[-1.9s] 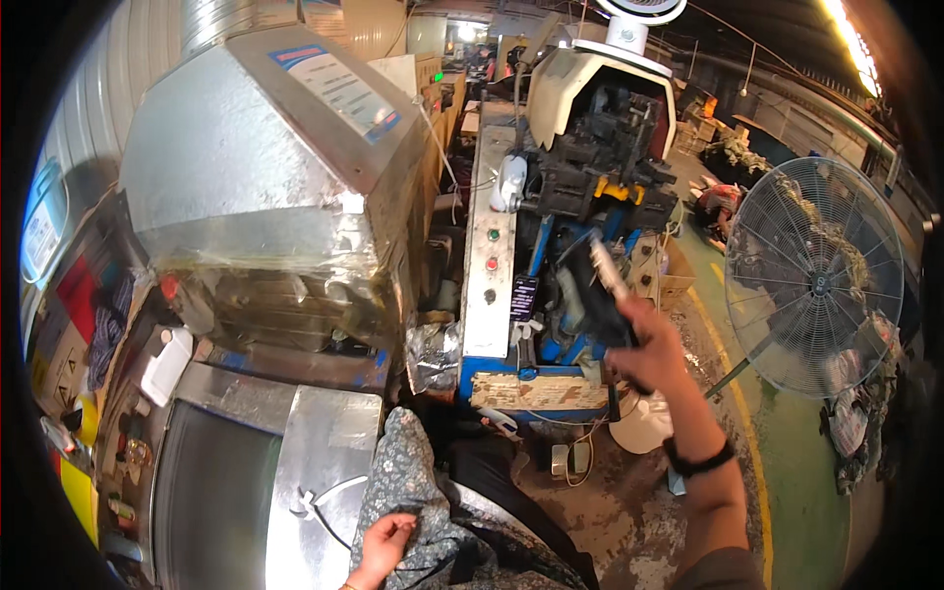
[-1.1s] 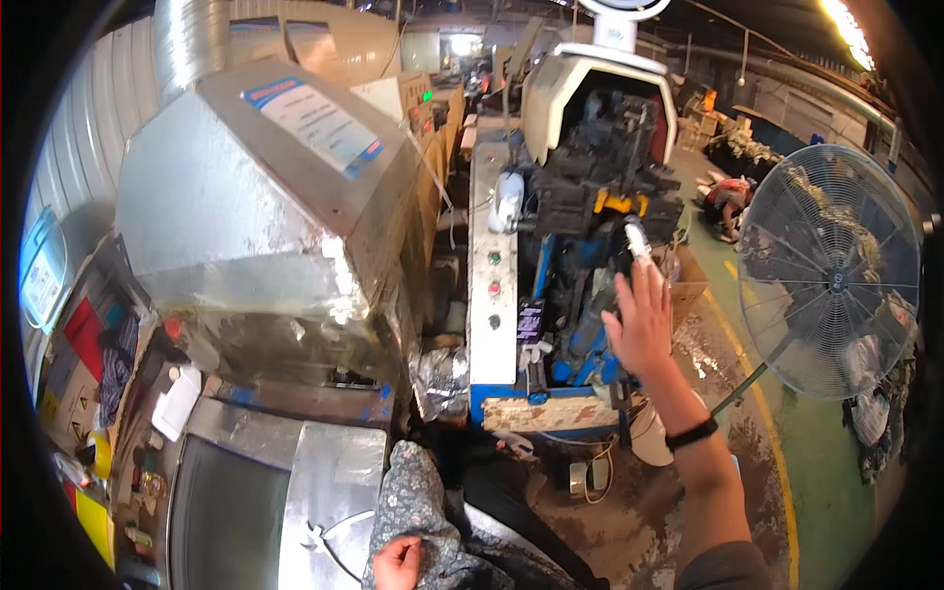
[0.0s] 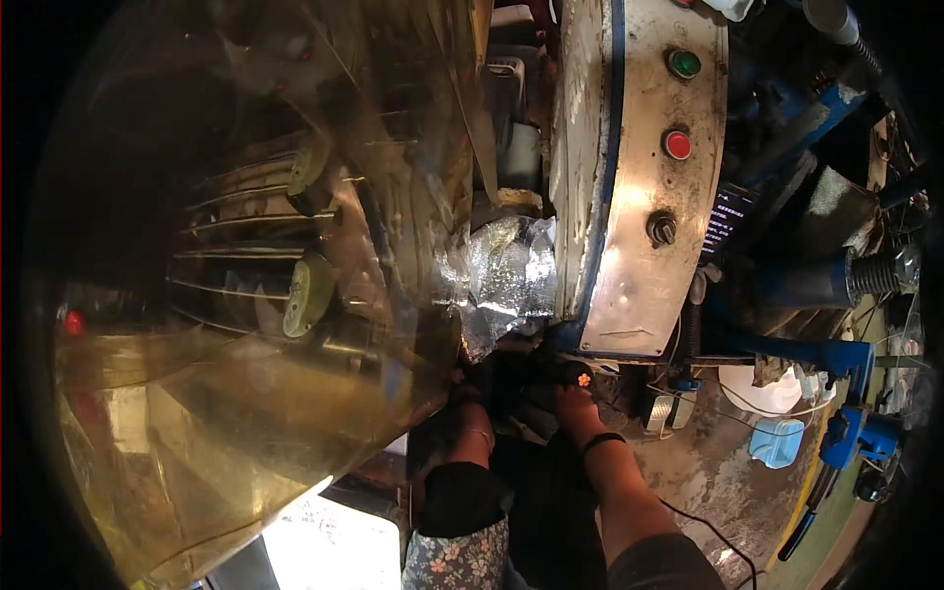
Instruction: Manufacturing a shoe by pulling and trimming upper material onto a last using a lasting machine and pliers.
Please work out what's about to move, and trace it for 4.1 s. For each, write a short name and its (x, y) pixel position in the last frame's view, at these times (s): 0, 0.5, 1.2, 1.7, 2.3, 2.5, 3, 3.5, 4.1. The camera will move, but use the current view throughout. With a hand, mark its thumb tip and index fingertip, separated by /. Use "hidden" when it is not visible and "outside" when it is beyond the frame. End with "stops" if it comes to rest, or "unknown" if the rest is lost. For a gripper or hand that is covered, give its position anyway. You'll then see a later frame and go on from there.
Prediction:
black shoe with white insole on a last: (534, 376) (571, 436) outside outside outside outside outside hidden hidden
right hand: (564, 403)/(562, 388) (610, 492)/(621, 443) outside outside outside outside unknown

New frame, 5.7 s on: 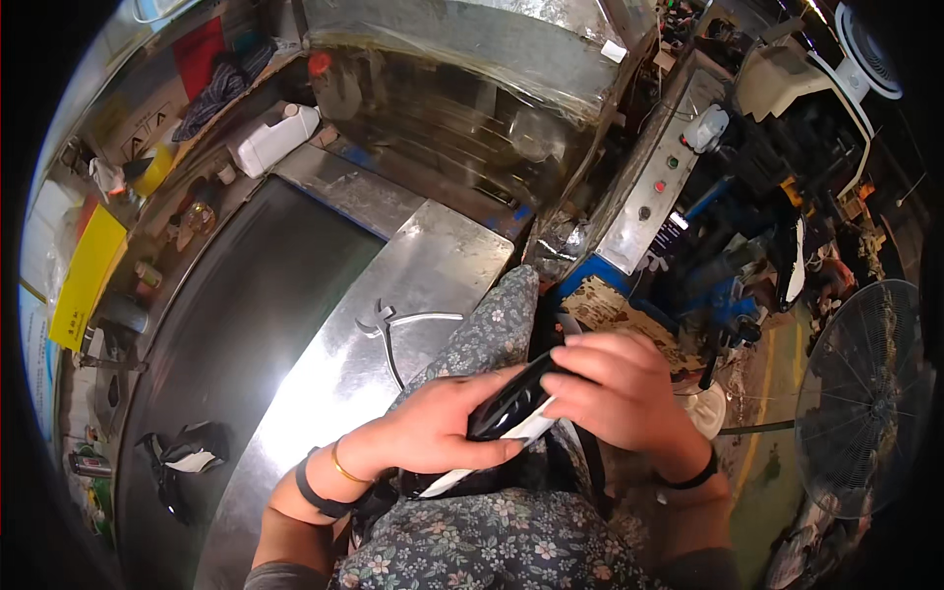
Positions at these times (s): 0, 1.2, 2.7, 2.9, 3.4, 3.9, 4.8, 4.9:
black shoe with white insole on a last: (499, 420) (513, 440) (419, 393) (426, 373) (466, 355) (451, 389) (443, 461) (441, 459)
left hand: (517, 449)/(532, 363) (510, 482)/(497, 402) (438, 415)/(418, 346) (443, 417)/(407, 349) (492, 398)/(435, 325) (478, 395)/(438, 331) (486, 449)/(470, 433) (487, 445)/(469, 429)
right hand: (562, 399)/(558, 369) (529, 461)/(544, 396) (456, 365)/(453, 310) (447, 370)/(451, 294) (482, 330)/(474, 271) (449, 334)/(439, 304) (507, 437)/(508, 431) (503, 433)/(505, 430)

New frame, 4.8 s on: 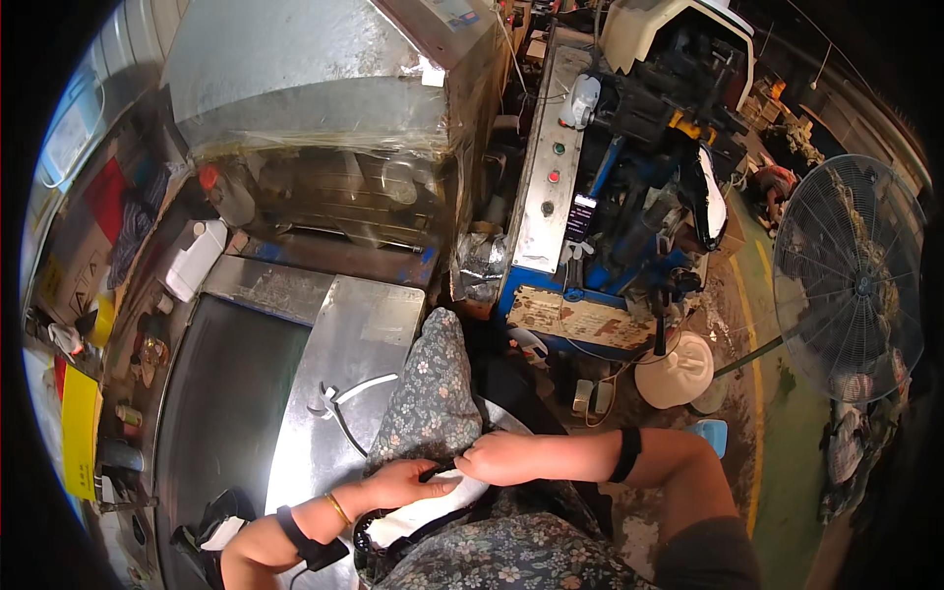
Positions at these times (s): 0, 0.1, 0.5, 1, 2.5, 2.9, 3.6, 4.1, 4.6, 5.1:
black shoe with white insole on a last: (423, 510) (422, 508) (423, 507) (427, 506) (428, 506) (426, 508) (430, 504) (395, 509) (362, 517) (388, 516)
metal lasting pliers: (333, 403) (333, 403) (333, 403) (333, 403) (333, 403) (333, 403) (333, 403) (333, 403) (335, 400) (424, 458)
left hand: (455, 489)/(442, 477) (455, 485)/(441, 473) (459, 485)/(440, 475) (460, 488)/(449, 473) (452, 488)/(448, 479) (456, 492)/(449, 478) (457, 489)/(449, 476) (404, 495)/(407, 483) (346, 495)/(353, 487) (381, 480)/(384, 472)
right hand: (475, 471)/(475, 465) (471, 468)/(473, 464) (470, 466)/(474, 462) (472, 465)/(456, 457) (456, 455)/(457, 451) (475, 462)/(471, 454) (477, 456)/(469, 448) (410, 442)/(404, 434) (346, 410)/(350, 400) (464, 457)/(462, 437)

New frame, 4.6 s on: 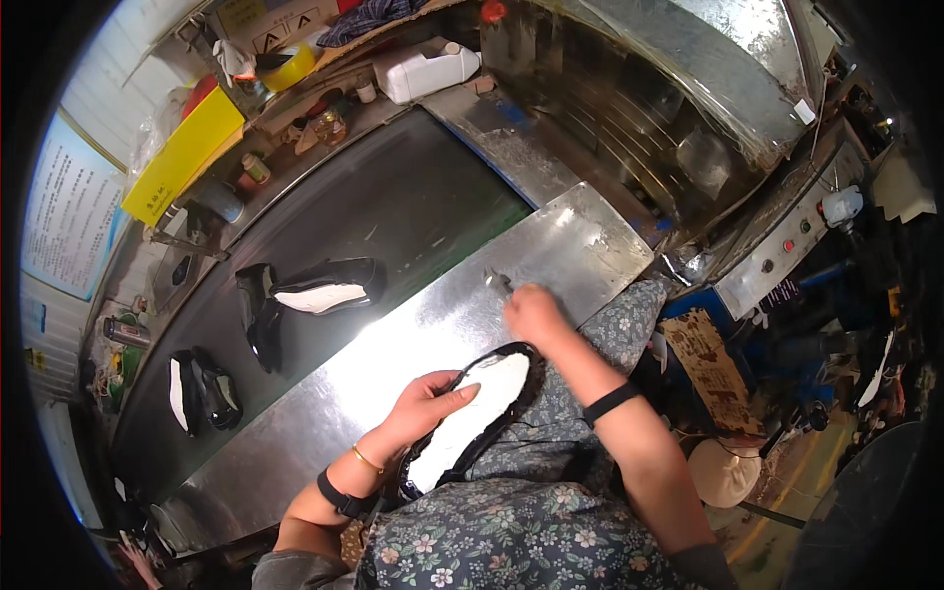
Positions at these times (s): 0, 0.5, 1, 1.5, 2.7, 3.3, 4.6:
black shoe with white insole on a last: (469, 419) (497, 434) (506, 440) (511, 443) stops
metal lasting pliers: (504, 288) (580, 406) (594, 420) (595, 431) (583, 434) (596, 442) (600, 438)
left hand: (475, 391)/(480, 384) (524, 400)/(522, 391) (535, 408)/(526, 411) (547, 420)/(539, 420) (545, 421)/(536, 420) (545, 434)/(543, 423) (544, 446)/(553, 430)
right hand: (511, 304)/(518, 298) (613, 430)/(623, 411) (633, 436)/(641, 415) (636, 440)/(649, 434) (600, 463)/(619, 457) (611, 467)/(631, 454) (619, 457)/(640, 441)

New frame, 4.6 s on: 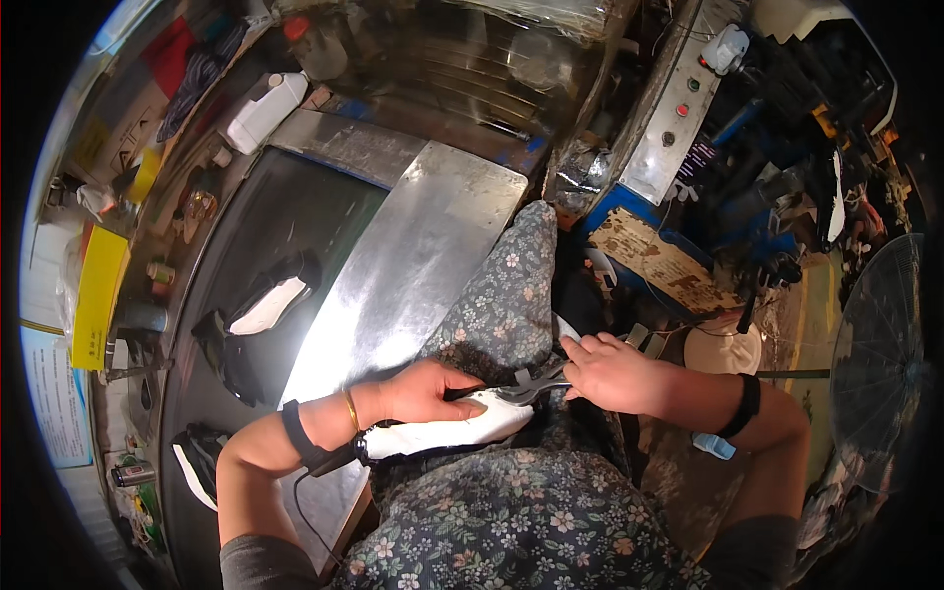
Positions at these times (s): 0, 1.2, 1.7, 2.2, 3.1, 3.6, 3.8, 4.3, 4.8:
black shoe with white insole on a last: (447, 428) (447, 427) (448, 428) (447, 422) (444, 426) (432, 418) (421, 425) (438, 430) (439, 428)
metal lasting pliers: (533, 386) (530, 388) (527, 385) (527, 388) (519, 387) (430, 254) (410, 269) stops
left hand: (478, 415)/(486, 394) (479, 418)/(487, 396) (479, 416)/(486, 396) (478, 408)/(481, 398) (477, 412)/(476, 401) (435, 396)/(444, 380) (426, 396)/(433, 377) (462, 396)/(464, 389) (465, 390)/(463, 391)
right hand: (568, 396)/(583, 371) (562, 399)/(578, 375) (559, 397)/(573, 367) (557, 405)/(573, 379) (542, 407)/(568, 392) (439, 279)/(456, 268) (433, 344)/(430, 324) (488, 374)/(491, 369) (480, 372)/(476, 363)

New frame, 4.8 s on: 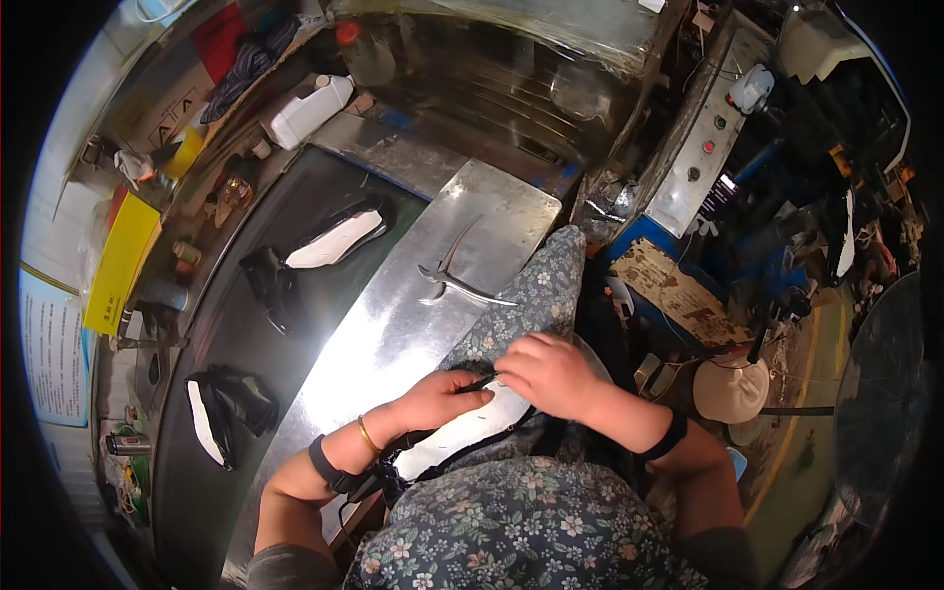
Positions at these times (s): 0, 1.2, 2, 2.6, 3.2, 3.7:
black shoe with white insole on a last: (460, 431) (461, 435) (515, 378) (482, 428) stops
left hand: (489, 397)/(486, 398) (489, 446)/(485, 404) (496, 416)/(501, 356) (513, 431)/(499, 409) stops
right hand: (507, 380)/(504, 370) (495, 418)/(491, 395) (542, 384)/(549, 335) (549, 389)/(555, 386) (549, 394)/(554, 389) (550, 383)/(549, 378)

